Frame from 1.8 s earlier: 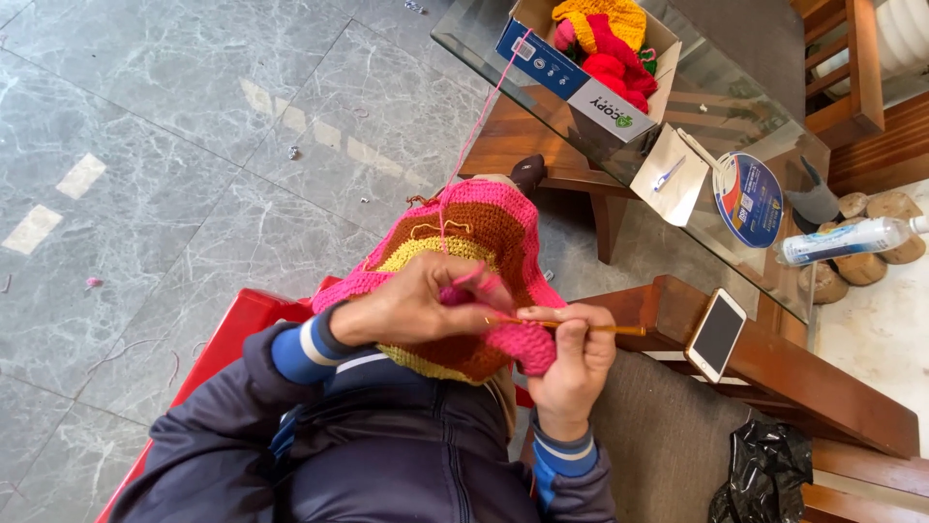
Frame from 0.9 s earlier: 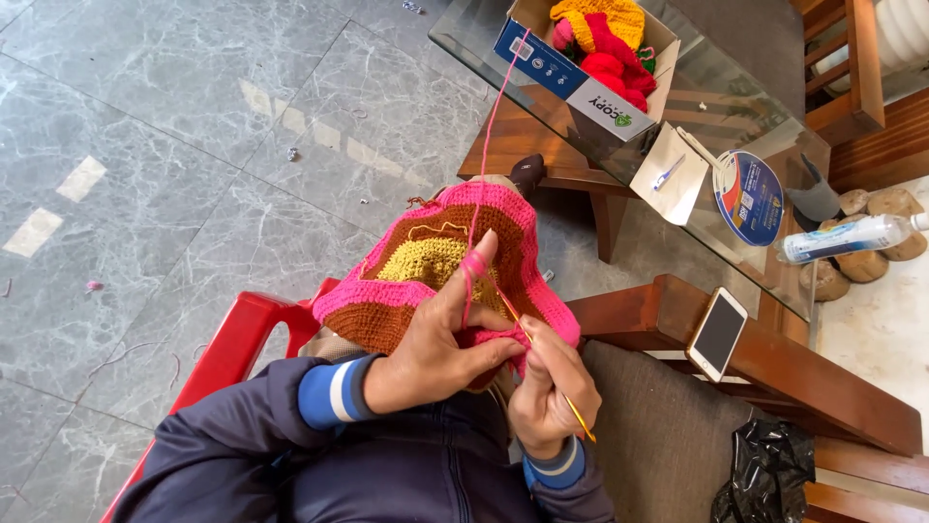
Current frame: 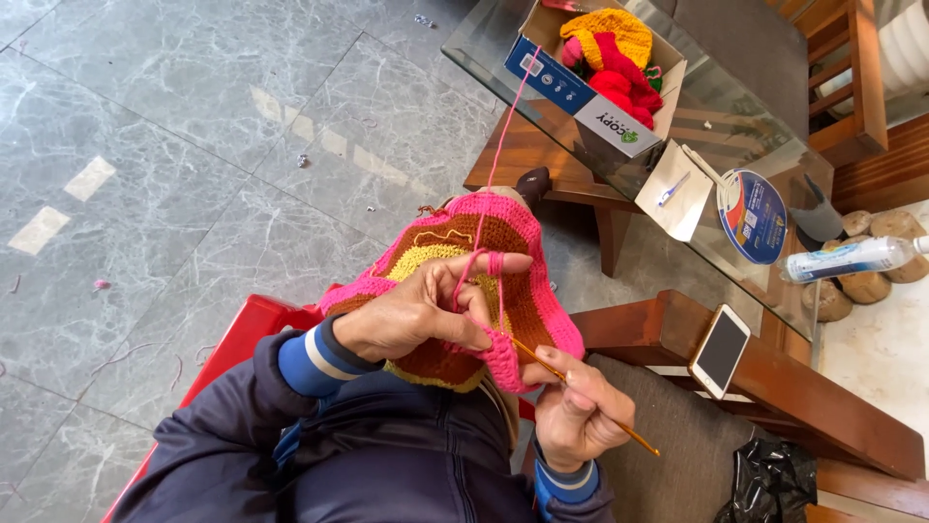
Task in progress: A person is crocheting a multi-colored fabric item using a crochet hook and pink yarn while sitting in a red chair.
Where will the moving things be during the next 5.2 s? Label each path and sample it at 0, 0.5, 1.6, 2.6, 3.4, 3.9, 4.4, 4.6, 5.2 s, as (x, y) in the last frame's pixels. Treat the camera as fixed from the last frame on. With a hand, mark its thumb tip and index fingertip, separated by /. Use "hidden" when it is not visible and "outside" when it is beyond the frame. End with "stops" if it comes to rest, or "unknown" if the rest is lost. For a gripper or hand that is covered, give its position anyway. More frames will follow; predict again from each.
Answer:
orange-gold crochet hook: (584, 395) (561, 392) (581, 330) (564, 327) (595, 343) (595, 352) (579, 379) (601, 356) (608, 354)
left hand: (493, 342)/(529, 261) (508, 343)/(515, 236) (513, 330)/(517, 241) (517, 341)/(521, 250) (518, 335)/(522, 330) (518, 331)/(511, 337) (514, 320)/(507, 328) (512, 320)/(505, 325) (518, 325)/(509, 331)
right hand: (580, 394)/(580, 379) (555, 391)/(552, 376) (592, 332)/(579, 320) (573, 324)/(557, 316) (601, 342)/(587, 329) (598, 349)/(584, 334) (570, 364)/(551, 340) (601, 350)/(570, 331) (603, 351)/(591, 333)

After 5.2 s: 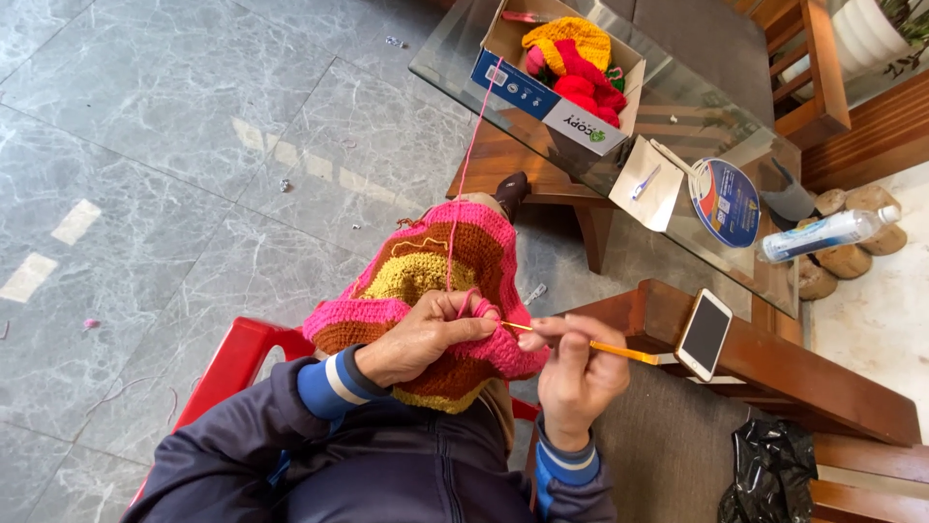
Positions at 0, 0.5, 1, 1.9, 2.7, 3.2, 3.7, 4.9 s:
orange-gold crochet hook: (578, 341) (577, 335) (515, 326) (515, 337) (504, 359) (519, 338) (506, 322) (507, 335)
right hand: (572, 338)/(562, 323) (569, 327)/(564, 315) (506, 322)/(497, 313) (506, 319)/(499, 315) (503, 323)/(496, 320) (504, 318)/(494, 321) (511, 321)/(499, 317) (505, 313)/(499, 312)

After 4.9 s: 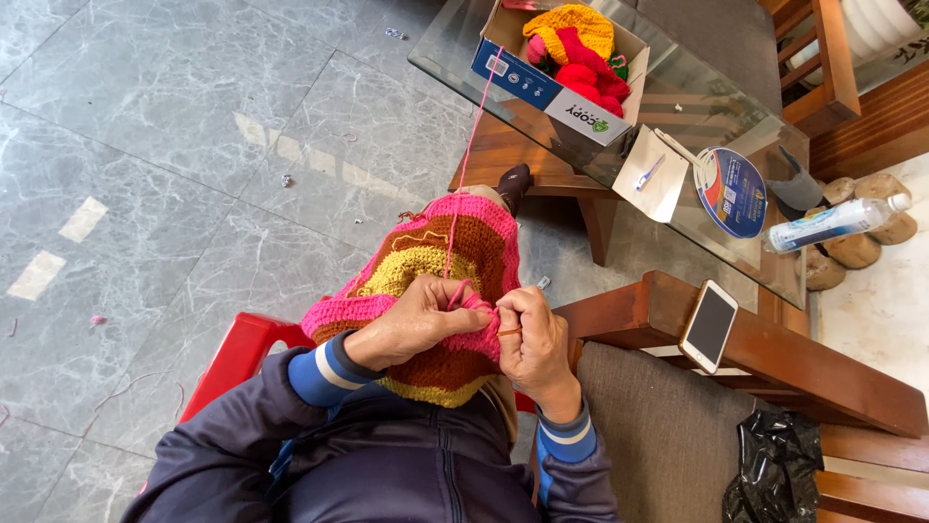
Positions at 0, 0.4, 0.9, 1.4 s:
orange-gold crochet hook: (509, 330) (515, 320) (515, 322) (606, 348)
left hand: (492, 317)/(490, 317) (496, 319)/(493, 314) (495, 319)/(492, 313) (487, 301)/(487, 296)
right hand: (508, 307)/(501, 306) (503, 309)/(495, 307) (501, 310)/(493, 307) (605, 343)/(565, 324)

